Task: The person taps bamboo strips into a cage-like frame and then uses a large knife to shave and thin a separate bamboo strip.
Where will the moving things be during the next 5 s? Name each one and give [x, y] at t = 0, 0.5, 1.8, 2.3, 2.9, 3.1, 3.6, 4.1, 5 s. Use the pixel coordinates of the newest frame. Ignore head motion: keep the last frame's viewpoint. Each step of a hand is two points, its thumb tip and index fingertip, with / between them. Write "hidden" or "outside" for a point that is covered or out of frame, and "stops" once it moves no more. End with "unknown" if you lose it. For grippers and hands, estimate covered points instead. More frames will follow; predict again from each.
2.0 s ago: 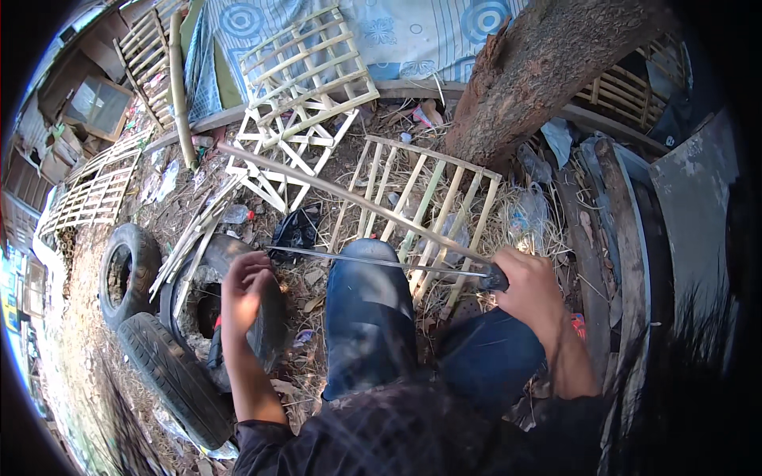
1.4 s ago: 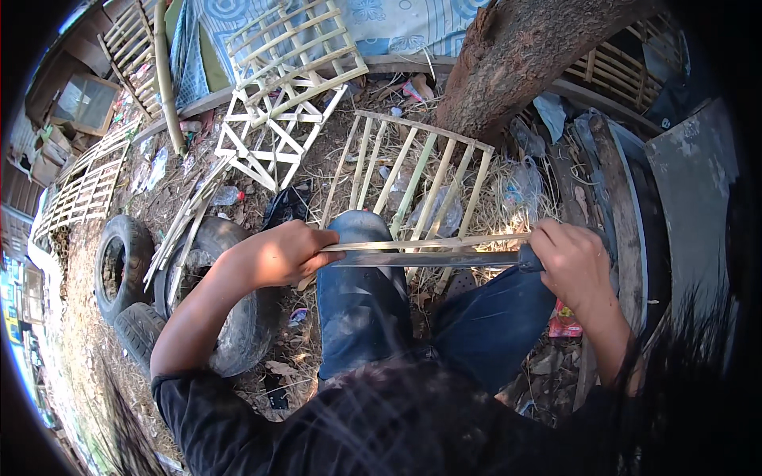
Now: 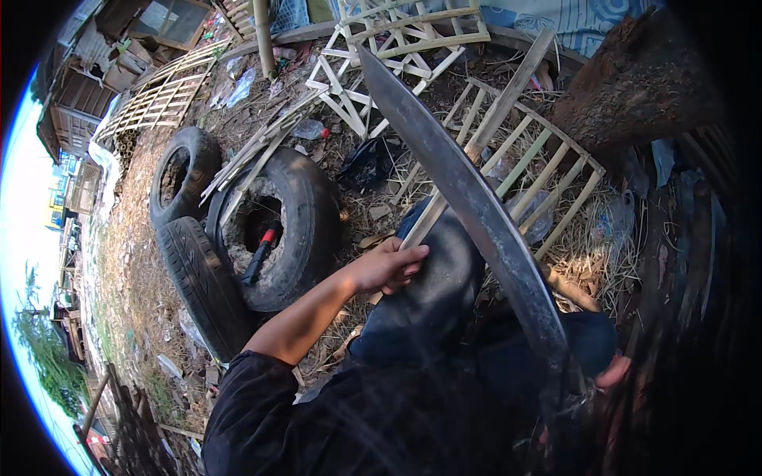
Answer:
large machete with dark handle: [488, 226] [426, 196] [507, 177] [503, 156] [521, 177] [508, 150] [492, 171] [561, 151] [538, 164]
long flat bamboo strip: [473, 152] [504, 152] [515, 183] [523, 162] [522, 182] [518, 163] [516, 175] [503, 177] [486, 191]
left hand: [427, 244]/[404, 269] [447, 244]/[425, 269] [450, 244]/[425, 275] [440, 239]/[418, 276] [441, 241]/[414, 278] [440, 243]/[415, 279] [429, 246]/[406, 277] [421, 246]/[400, 275] [402, 262]/[378, 285]
right hand: [531, 433]/[546, 352] [492, 266]/[506, 230] [560, 229]/[571, 221] [567, 222]/[576, 213] [581, 216]/[588, 208] [563, 217]/[569, 207] [568, 213]/[573, 202] [592, 207]/[598, 199] [585, 215]/[587, 208]

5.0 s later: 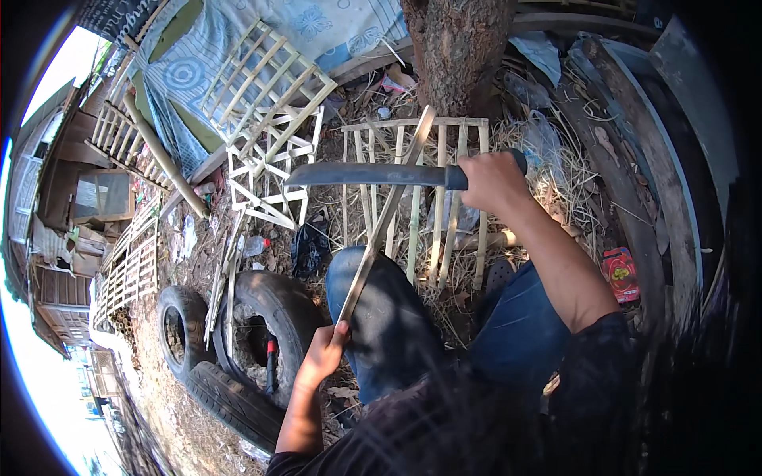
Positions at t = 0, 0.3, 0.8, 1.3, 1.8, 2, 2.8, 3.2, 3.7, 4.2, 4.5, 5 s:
large machete with dark handle: [405, 175] [390, 169] [400, 109] [391, 147] [397, 122] [372, 122] [350, 239] [493, 65] [374, 170] [359, 200] [423, 108] [421, 92]
long flat bamboo strip: [381, 226] [375, 222] [359, 217] [374, 222] [366, 219] [364, 211] [366, 217] [355, 215] [364, 219] [375, 206] [386, 214] [391, 209]
left hand: [346, 321]/[344, 346] [345, 327]/[341, 350] [330, 320]/[327, 347] [335, 316]/[330, 343] [333, 319]/[329, 346] [333, 317]/[328, 343] [333, 314]/[328, 341] [330, 317]/[327, 343] [336, 315]/[332, 342] [347, 311]/[340, 338] [350, 307]/[343, 336] [350, 305]/[346, 333]
right hand: [474, 182]/[474, 173] [459, 179]/[458, 170] [465, 162]/[471, 159] [461, 165]/[462, 156] [455, 160]/[458, 149] [442, 168]/[447, 159] [417, 224]/[413, 210] [511, 120]/[519, 118] [445, 170]/[444, 159] [436, 201]/[435, 188] [483, 149]/[488, 143] [485, 146]/[492, 140]

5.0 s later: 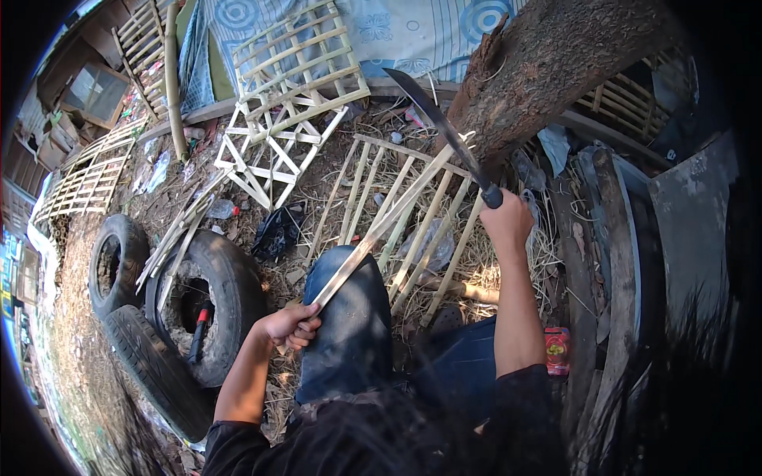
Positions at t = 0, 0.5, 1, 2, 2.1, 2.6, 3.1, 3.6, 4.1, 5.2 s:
large machete with dark handle: [452, 138] [387, 202] [499, 134] [401, 170] [395, 186] [370, 214] [385, 235] [368, 251] [383, 227] [393, 181]
long flat bamboo strip: [385, 226] [373, 226] [362, 220] [367, 228] [361, 226] [385, 257] [388, 255] [385, 259] [381, 258] [380, 249]
left hand: [316, 302]/[302, 327] [316, 300]/[300, 326] [306, 304]/[292, 330] [317, 306]/[302, 332] [317, 310]/[302, 337] [322, 328]/[313, 343] [328, 330]/[314, 340] [330, 334]/[315, 341] [324, 338]/[311, 343] [310, 332]/[299, 346]
right hand: [485, 205]/[493, 201] [443, 228]/[451, 219] [514, 200]/[520, 200] [468, 224]/[476, 223] [462, 237]/[471, 234] [434, 260]/[443, 254] [452, 255]/[458, 246] [436, 264]/[440, 253] [452, 243]/[456, 235] [440, 236]/[447, 234]

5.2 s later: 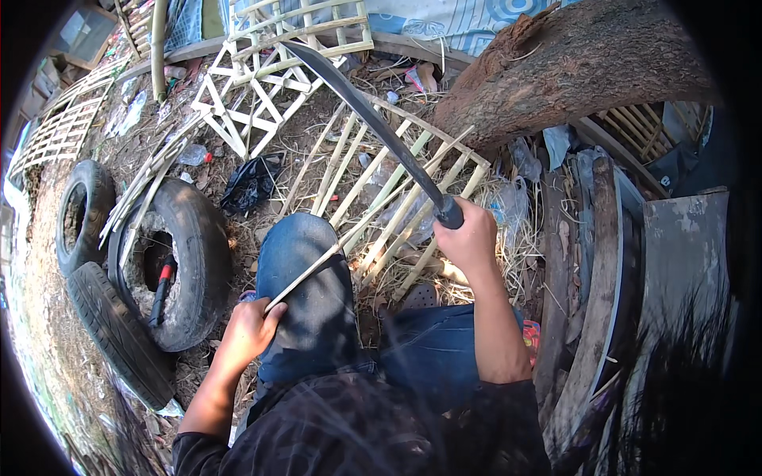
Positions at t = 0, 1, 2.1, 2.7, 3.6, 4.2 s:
large machete with dark handle: [395, 145] [317, 240] [403, 158] [471, 128] [375, 185] [508, 120]
left hand: [281, 306]/[268, 320] [286, 326]/[278, 325] [282, 321]/[275, 315] [282, 319]/[274, 313] [300, 330]/[282, 324] [287, 328]/[271, 319]
right hand: [439, 216]/[446, 215] [388, 267]/[393, 252] [464, 205]/[470, 196] [480, 205]/[484, 205] [432, 225]/[436, 212] [506, 193]/[511, 192]

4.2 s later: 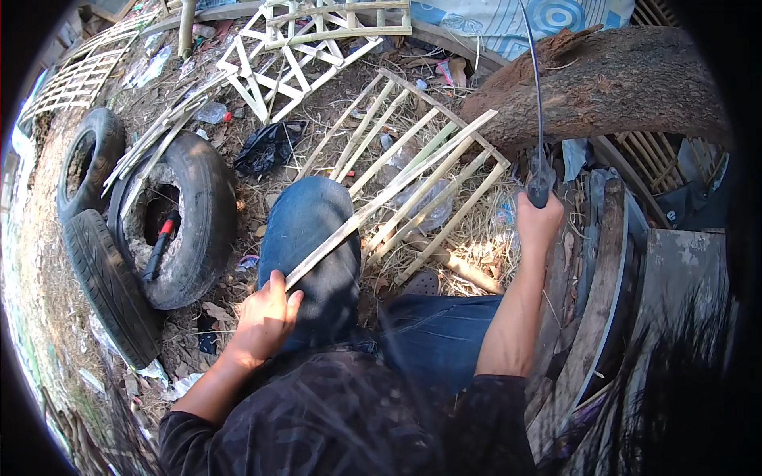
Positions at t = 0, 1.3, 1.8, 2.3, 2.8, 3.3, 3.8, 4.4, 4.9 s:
large machete with dark handle: [539, 125] [487, 117] [442, 113] [358, 137] [314, 188] [322, 195] [319, 204] [335, 198] [340, 188]
long flat bamboo strip: [381, 200] [438, 174] [427, 187] [431, 172] [370, 154] [387, 185] [386, 183] [387, 168] [383, 169]
left hand: [293, 294]/[277, 283] [395, 245]/[418, 274] [413, 288]/[405, 262] [392, 258]/[395, 256] [345, 247]/[332, 231] [340, 257]/[321, 247] [338, 254]/[317, 252] [329, 250]/[309, 249] [324, 251]/[308, 249]
right hand: [527, 193]/[531, 193] [422, 219]/[441, 230] [423, 212]/[436, 217] [416, 219]/[430, 218] [397, 249]/[403, 224] [391, 240]/[403, 227] [395, 238]/[402, 228] [409, 224]/[415, 214] [408, 216]/[415, 208]

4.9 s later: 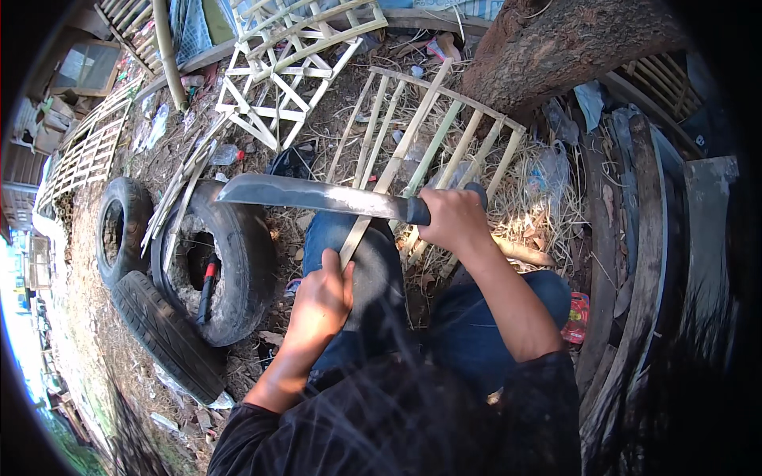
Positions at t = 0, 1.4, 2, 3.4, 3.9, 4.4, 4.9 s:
large machete with dark handle: [355, 201] [430, 141] [396, 157] [447, 239] [454, 238] [455, 243] [450, 246]
long flat bamboo strip: [388, 173] [396, 166] [394, 167] [438, 289] [442, 293] [440, 317] [437, 320]
left hand: [350, 268]/[334, 269] [348, 262]/[332, 265] [349, 264]/[332, 266] [283, 354]/[261, 348] [285, 356]/[264, 359] stops
right hand: [429, 212]/[435, 201] [476, 186]/[480, 183] [449, 200]/[456, 193] [435, 283]/[437, 275] stops

